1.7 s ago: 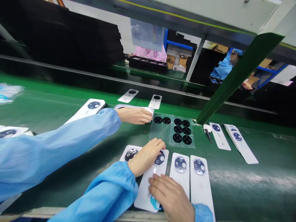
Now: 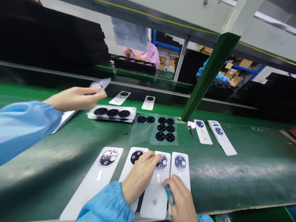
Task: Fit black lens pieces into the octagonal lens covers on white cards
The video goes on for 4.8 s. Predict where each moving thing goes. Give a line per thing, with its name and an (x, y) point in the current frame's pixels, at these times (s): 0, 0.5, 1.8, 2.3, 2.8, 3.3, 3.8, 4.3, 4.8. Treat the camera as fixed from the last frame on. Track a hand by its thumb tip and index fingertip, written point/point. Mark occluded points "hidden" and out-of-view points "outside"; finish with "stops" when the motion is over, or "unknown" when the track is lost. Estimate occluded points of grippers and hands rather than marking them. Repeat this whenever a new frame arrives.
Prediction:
bunch of blue peel-off films: (170, 194) (165, 198) (164, 198) (163, 200) (188, 188) (186, 198) stops
blue peel-off film: (161, 162) (161, 162) (162, 163) (162, 171) hidden hidden hidden hidden hidden
left hand: (154, 161)/(164, 160) (154, 164)/(164, 162) (164, 154)/(166, 159) (156, 171)/(160, 178) (178, 174)/(184, 178) (177, 161)/(184, 163) (176, 157)/(183, 160) (179, 151)/(184, 155) (180, 164)/(186, 169)
right hand: (169, 187)/(163, 188) (170, 187)/(158, 186) (169, 186)/(160, 183) (168, 187)/(159, 183) (184, 183)/(176, 188) (190, 187)/(181, 184) stops

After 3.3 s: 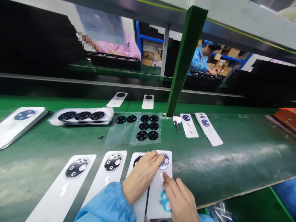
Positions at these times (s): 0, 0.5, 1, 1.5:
left hand: (157, 162)/(165, 162) (157, 157)/(165, 159) (162, 150)/(166, 153) (161, 164)/(167, 168)

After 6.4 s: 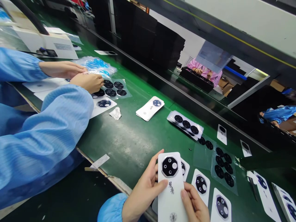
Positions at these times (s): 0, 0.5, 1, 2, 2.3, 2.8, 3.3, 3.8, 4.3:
white card with octagonal lens cover: (171, 191) (169, 187) (174, 190) (192, 206) (193, 206) (192, 206) (191, 203) (192, 201) (192, 205)
black lens piece: (229, 179) (229, 179) (229, 179) (238, 179) (240, 181) (242, 184) (241, 183) (248, 187) (214, 184)
left hand: (170, 178)/(163, 151) (172, 171)/(166, 148) (179, 173)/(171, 150) (196, 191)/(187, 164) (199, 192)/(188, 163) (197, 190)/(188, 162) (196, 190)/(187, 161) (194, 186)/(187, 161) (193, 188)/(188, 163)

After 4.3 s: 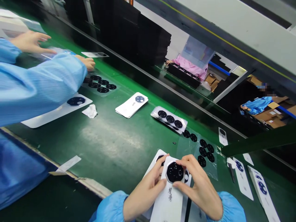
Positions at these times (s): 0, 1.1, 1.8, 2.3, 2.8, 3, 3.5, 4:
black lens piece: (175, 173) (172, 171) (172, 172) (170, 170) (168, 171) (170, 172) stops
left hand: (169, 180)/(169, 157) (170, 179)/(170, 155) (165, 168)/(169, 157) (168, 164)/(171, 154) (169, 164)/(170, 154) (170, 166)/(170, 153) stops
right hand: (177, 180)/(175, 165) (175, 179)/(175, 166) (176, 180)/(175, 172) (175, 178)/(172, 162) (178, 176)/(175, 162) (179, 176)/(177, 163) (179, 176)/(176, 164) (186, 172)/(180, 162)

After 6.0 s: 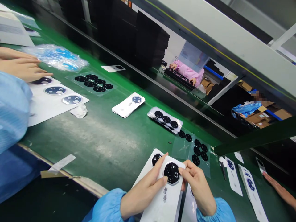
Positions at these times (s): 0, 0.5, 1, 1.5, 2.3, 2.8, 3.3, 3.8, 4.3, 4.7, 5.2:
white card with octagonal lens cover: (164, 196) (165, 201) (168, 205) (169, 202) (166, 197) (173, 197) (183, 189) (212, 133) (215, 136) stops
black lens piece: (172, 173) (170, 178) (173, 181) (174, 177) (171, 173) (176, 174) (178, 169) (211, 126) (214, 131) stops
left hand: (167, 176)/(167, 155) (174, 165)/(167, 170) (173, 164)/(167, 171) (176, 187)/(173, 175) (174, 184)/(174, 169) (177, 177)/(177, 171) (174, 156)/(168, 164) (170, 188)/(179, 171) (173, 192)/(182, 168) (168, 189)/(184, 170) (170, 193)/(184, 173)
right hand: (178, 165)/(181, 173) (176, 166)/(177, 173) (177, 166)/(177, 174) (180, 166)/(178, 170) (175, 175)/(175, 162) (182, 166)/(180, 169) (182, 186)/(179, 179) (213, 134)/(211, 134) (207, 136)/(207, 134) (195, 167)/(196, 156) (193, 156)/(194, 154)

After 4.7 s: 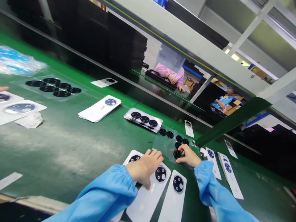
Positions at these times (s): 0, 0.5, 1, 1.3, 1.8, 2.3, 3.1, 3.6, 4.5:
white card with octagonal lens cover: (152, 194) (150, 200) (152, 191) (142, 187) (139, 177) (138, 174) (137, 172) (141, 166) (141, 165)
left hand: (147, 190)/(163, 167) (148, 193)/(163, 170) (151, 186)/(156, 155) (147, 174)/(148, 162) (142, 163)/(141, 158) (141, 161)/(140, 157) (140, 160)/(139, 156) (137, 156)/(137, 152) (136, 155)/(135, 151)
right hand: (177, 162)/(178, 152) (176, 152)/(177, 150) (178, 159)/(177, 151) (179, 159)/(177, 149) (179, 159)/(178, 150) (179, 158)/(177, 150) stops

